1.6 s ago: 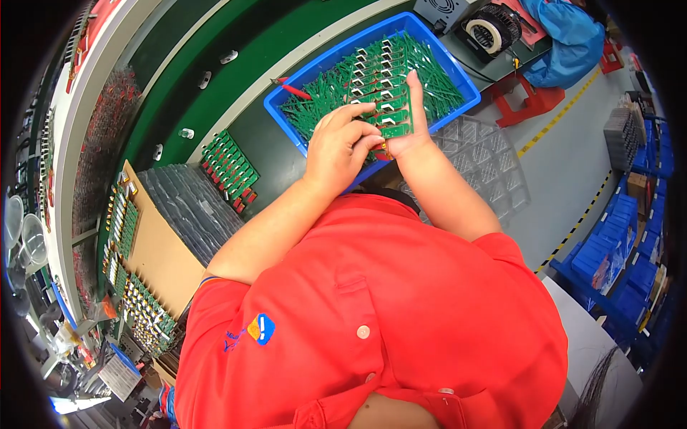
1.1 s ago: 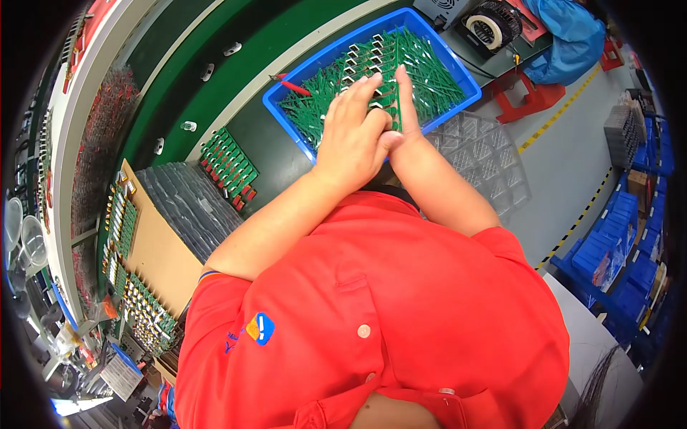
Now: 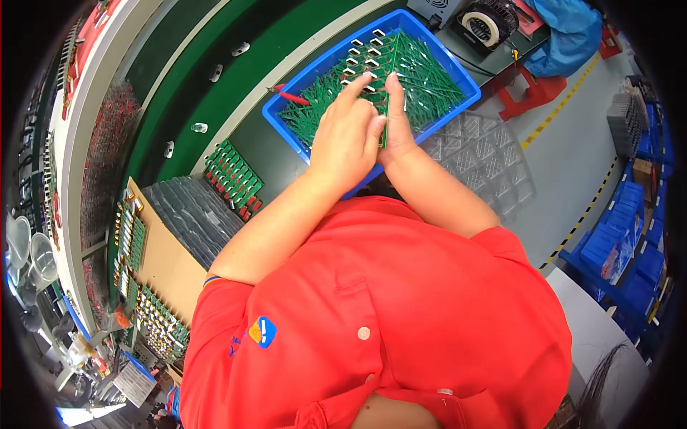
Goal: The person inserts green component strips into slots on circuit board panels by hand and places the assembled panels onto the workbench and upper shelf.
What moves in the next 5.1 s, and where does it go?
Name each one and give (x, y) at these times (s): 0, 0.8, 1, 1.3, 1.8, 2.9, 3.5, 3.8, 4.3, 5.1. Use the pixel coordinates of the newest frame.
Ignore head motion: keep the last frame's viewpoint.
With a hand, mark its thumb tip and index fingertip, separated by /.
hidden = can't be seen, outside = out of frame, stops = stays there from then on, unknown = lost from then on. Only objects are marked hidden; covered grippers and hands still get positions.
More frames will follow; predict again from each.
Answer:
green circuit board panel: (371, 86) (367, 83) (372, 86) (374, 89) (371, 104) (359, 105) (360, 117) (360, 128) (359, 120) (367, 140)
left hand: (386, 125)/(372, 120) (378, 93)/(369, 88) (379, 82)/(369, 77) (380, 79)/(371, 70) (353, 74)/(327, 59) (362, 79)/(354, 73) (352, 73)/(348, 68) (341, 73)/(335, 53) (341, 100)/(343, 89) (343, 119)/(347, 106)
right hand: (391, 76)/(352, 82) (402, 70)/(347, 71) (409, 73)/(351, 72) (407, 77)/(349, 76) (417, 79)/(352, 76) (399, 93)/(337, 77) (389, 99)/(338, 84) (351, 107)/(350, 79) (376, 91)/(334, 101) (392, 111)/(330, 115)

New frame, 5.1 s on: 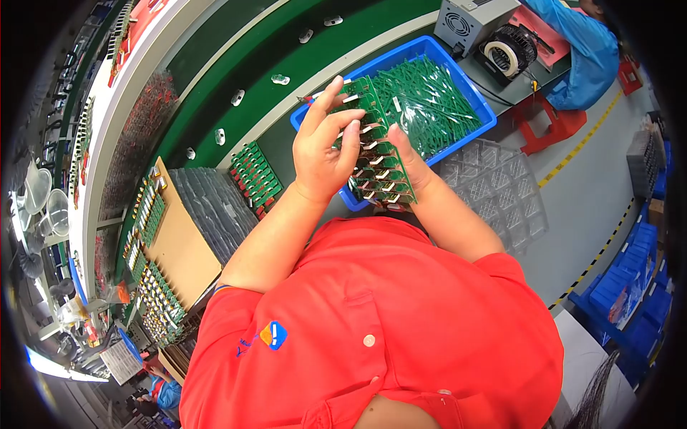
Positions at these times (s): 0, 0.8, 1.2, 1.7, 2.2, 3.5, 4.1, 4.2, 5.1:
green circuit board panel: (376, 145) (400, 136) (393, 129) (410, 119) (290, 180) (159, 322) (146, 348) (145, 341) (217, 244)
left hand: (355, 122)/(359, 112) (381, 89)/(376, 84) (341, 84)/(326, 70) (349, 160)/(361, 164) (277, 221)/(280, 219) (132, 330)/(141, 328) (120, 338)/(131, 336) (136, 336)/(146, 339) (186, 309)/(205, 317)
right hand: (398, 119)/(347, 122) (418, 124)/(369, 109) (410, 111)/(373, 106) (470, 90)/(381, 75) (348, 109)/(290, 128) (144, 311)/(139, 310) (133, 305)/(133, 308) (131, 304)/(133, 302) (215, 196)/(188, 208)

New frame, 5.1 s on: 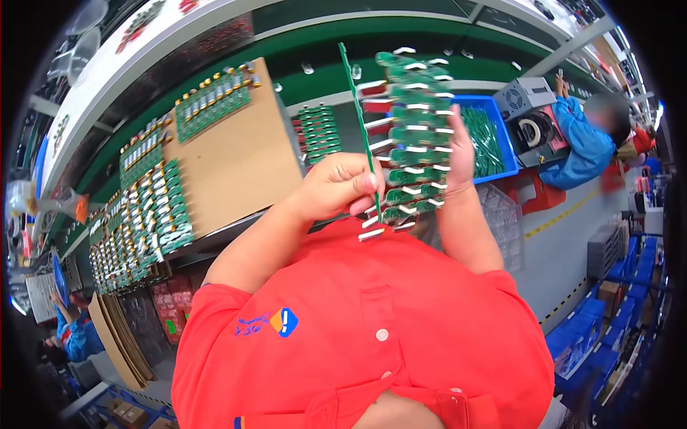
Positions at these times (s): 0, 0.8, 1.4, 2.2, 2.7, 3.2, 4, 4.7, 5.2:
green circuit board panel: (414, 139) (401, 139) (355, 130) (357, 118) stops
green circuit board panel: hidden hidden hidden hidden hidden hidden (463, 116) (509, 127) (505, 124)
left hand: (374, 175)/(375, 201) (354, 197)/(351, 206) (285, 315)/(285, 321) (194, 238)/(182, 230) (194, 238)/(183, 231) (182, 235)/(177, 230) (466, 45)/(461, 51) (486, 137)/(487, 132) (487, 127)/(488, 122)
right hand: (453, 105)/(417, 96) (426, 108)/(409, 114) (345, 108)/(355, 91) (214, 168)/(214, 165) (206, 160)/(207, 157) (331, 111)/(330, 104) (521, 108)/(447, 92) (532, 131)/(501, 107) (529, 130)/(504, 104)

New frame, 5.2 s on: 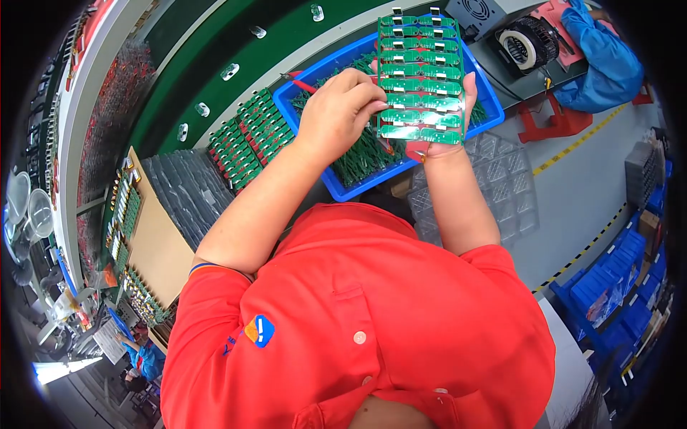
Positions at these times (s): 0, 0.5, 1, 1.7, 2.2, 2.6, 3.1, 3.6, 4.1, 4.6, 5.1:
green circuit board panel: (420, 80) (424, 94) (426, 111) (416, 126) (407, 123) (403, 122) (398, 119) (394, 117) (394, 119) (394, 123) (401, 123)
left hand: (381, 104)/(378, 95) (381, 93)/(381, 81) (369, 81)/(366, 69) (387, 59)/(388, 45) (372, 58)/(372, 50) (376, 73)/(376, 64) (376, 87)/(375, 76) (379, 103)/(378, 93) (383, 119)/(381, 110) (383, 134)/(384, 121) (390, 149)/(390, 140)
right hand: (483, 73)/(412, 40) (486, 87)/(423, 57) (499, 107)/(413, 70) (485, 133)/(398, 89) (466, 121)/(388, 97) (459, 114)/(385, 94) (455, 106)/(382, 94) (443, 99)/(385, 94) (444, 102)/(388, 91) (443, 101)/(388, 93) (445, 101)/(394, 95)

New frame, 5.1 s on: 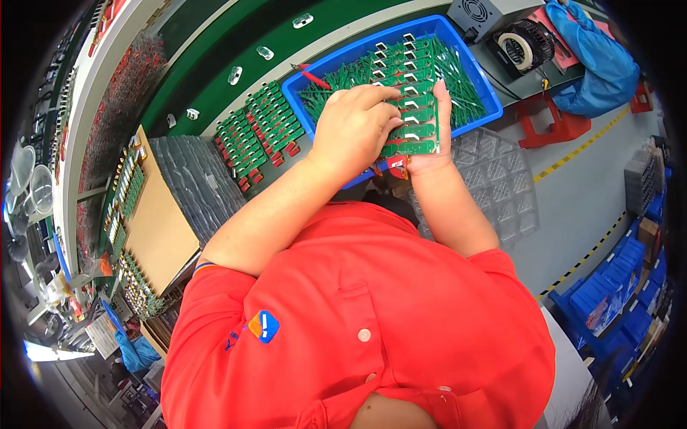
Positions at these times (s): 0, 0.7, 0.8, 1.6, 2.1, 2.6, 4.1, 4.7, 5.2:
green circuit board panel: (405, 99) (410, 88) (410, 87) (415, 75) (411, 82) (398, 89) (374, 111) (380, 103) (373, 119)
left hand: (394, 122)/(395, 113) (394, 125)/(394, 111) (396, 133)/(397, 122) (422, 125)/(407, 122) (405, 93)/(397, 88) (396, 85)/(393, 74) (363, 42)/(360, 42) (328, 48)/(312, 33) (297, 69)/(310, 85)
right hand: (445, 81)/(398, 75) (448, 74)/(402, 64) (449, 73)/(403, 60) (437, 71)/(397, 70) (434, 75)/(394, 63) (422, 84)/(391, 68) (396, 113)/(370, 86) (397, 93)/(377, 85) (442, 102)/(348, 97)

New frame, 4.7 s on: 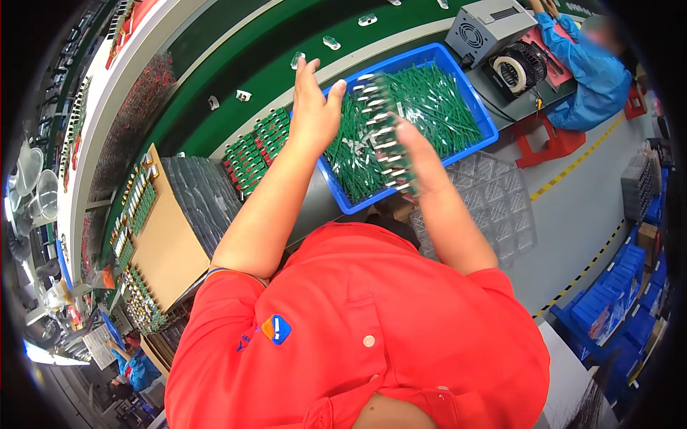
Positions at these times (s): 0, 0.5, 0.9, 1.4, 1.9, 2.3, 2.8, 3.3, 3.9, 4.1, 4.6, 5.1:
green circuit board panel: (384, 134) (379, 152) (369, 153) (294, 155) (159, 266) (119, 327) (122, 331) (129, 320) (132, 341) (135, 343) (150, 301) (162, 286)
left hand: (338, 82)/(322, 67) (311, 103)/(322, 118) (302, 134)/(311, 148) (220, 141)/(240, 156) (104, 281)/(116, 283) (98, 322)/(106, 323) (99, 319)/(106, 320) (106, 313)/(114, 314) (106, 320)/(112, 323) (107, 320)/(112, 323) (119, 297)/(129, 300) (122, 273)/(126, 269)
right hand: (400, 125)/(382, 117) (440, 136)/(357, 131) (427, 124)/(344, 135) (339, 110)/(268, 138) (192, 219)/(183, 216) (105, 306)/(114, 302) (107, 326)/(112, 306) (117, 298)/(119, 294) (105, 330)/(115, 326) (107, 333)/(116, 329) (164, 300)/(161, 283) (178, 289)/(177, 276)

